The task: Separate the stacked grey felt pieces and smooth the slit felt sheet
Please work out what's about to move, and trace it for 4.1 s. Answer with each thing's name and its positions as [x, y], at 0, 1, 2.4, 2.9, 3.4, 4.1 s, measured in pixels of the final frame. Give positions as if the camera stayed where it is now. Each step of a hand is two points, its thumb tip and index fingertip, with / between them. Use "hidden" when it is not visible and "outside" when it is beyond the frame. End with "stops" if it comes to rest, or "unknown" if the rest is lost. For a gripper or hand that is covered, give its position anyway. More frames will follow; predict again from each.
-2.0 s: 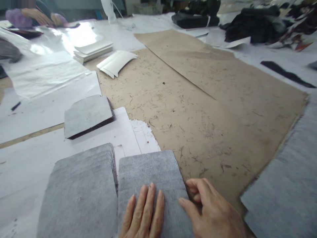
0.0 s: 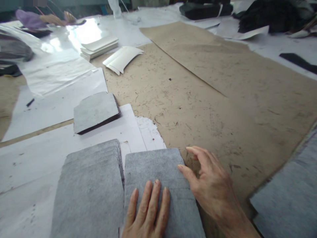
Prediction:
stack of grey felt pieces: [159, 200] [164, 216] hidden hidden hidden hidden
right hand: [183, 164]/[186, 153] [170, 156]/[172, 158] unknown

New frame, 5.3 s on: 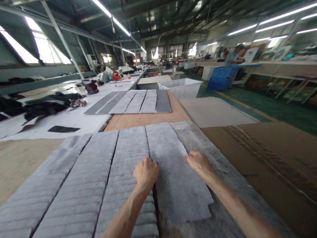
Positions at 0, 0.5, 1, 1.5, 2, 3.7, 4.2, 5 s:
left hand: [155, 161]/[151, 168] [155, 161]/[153, 167] [154, 162]/[149, 161] [160, 185]/[154, 164] [169, 190]/[160, 168] unknown
right hand: [185, 159]/[188, 160] [185, 159]/[188, 160] [185, 158]/[191, 156] [181, 176]/[187, 160] [179, 180]/[183, 162] unknown

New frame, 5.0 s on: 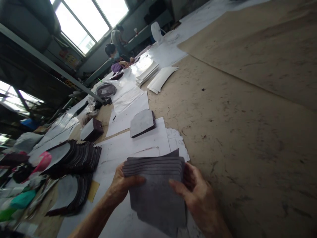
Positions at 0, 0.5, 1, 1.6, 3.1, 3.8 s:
stack of grey felt pieces: [157, 192] [158, 208] [148, 192] [135, 175] [137, 175] [136, 172]
left hand: [143, 179]/[143, 165] [141, 198]/[146, 177] [142, 181]/[145, 174] [131, 173]/[130, 168] [133, 175]/[130, 170] [132, 173]/[132, 168]
right hand: [173, 176]/[181, 163] [173, 194]/[174, 195] [171, 180]/[169, 171] [155, 164]/[158, 159] [156, 157]/[160, 154] [151, 163]/[158, 171]

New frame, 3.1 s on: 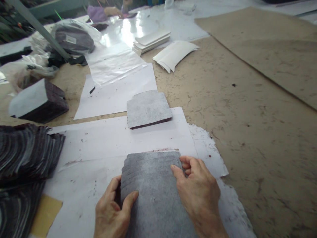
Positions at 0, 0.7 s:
right hand: [176, 165]/[180, 161] [176, 177]/[183, 187]

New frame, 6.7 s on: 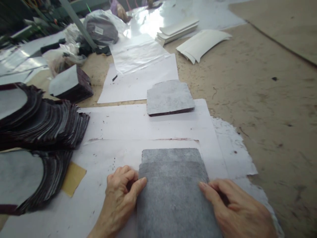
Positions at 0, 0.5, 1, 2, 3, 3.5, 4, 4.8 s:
stack of grey felt pieces: [175, 197] [174, 198] [173, 198] [173, 203] [175, 202] [174, 203] [174, 205] [176, 214]
left hand: [143, 177]/[135, 189] [144, 177]/[135, 190] [144, 177]/[137, 189] [144, 178]/[149, 162] [141, 184]/[133, 196] [141, 188]/[133, 200] [141, 189]/[136, 198] [139, 195]/[143, 188]
right hand: [203, 184]/[209, 197] [203, 185]/[210, 198] [205, 182]/[212, 199] [204, 190]/[195, 194] [205, 190]/[206, 195] [204, 189]/[207, 197] [205, 188]/[209, 189] [206, 192]/[206, 196]

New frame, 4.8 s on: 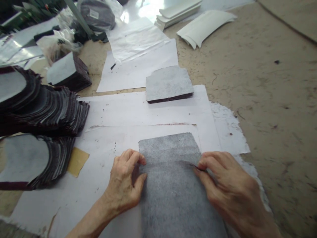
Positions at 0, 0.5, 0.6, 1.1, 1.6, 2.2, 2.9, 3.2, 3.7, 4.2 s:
stack of grey felt pieces: [173, 186] [174, 184] [175, 184] [175, 187] [175, 189] [174, 187] [173, 188] [169, 170] [168, 164] [166, 163]
left hand: [140, 173]/[143, 167] [144, 171]/[141, 171] [145, 169]/[140, 173] [145, 173]/[136, 183] [145, 176]/[141, 182] [144, 179]/[138, 174] [146, 180]/[140, 186] [144, 150]/[140, 154] [145, 155]/[151, 142] [150, 151]/[150, 134]
right hand: [202, 168]/[201, 171] [202, 172]/[204, 176] [201, 171]/[202, 175] [203, 174]/[206, 182] [204, 177]/[209, 187] [203, 174]/[206, 176] [203, 177]/[209, 174] [197, 155]/[200, 153] [185, 156]/[185, 145] [189, 155]/[191, 151]

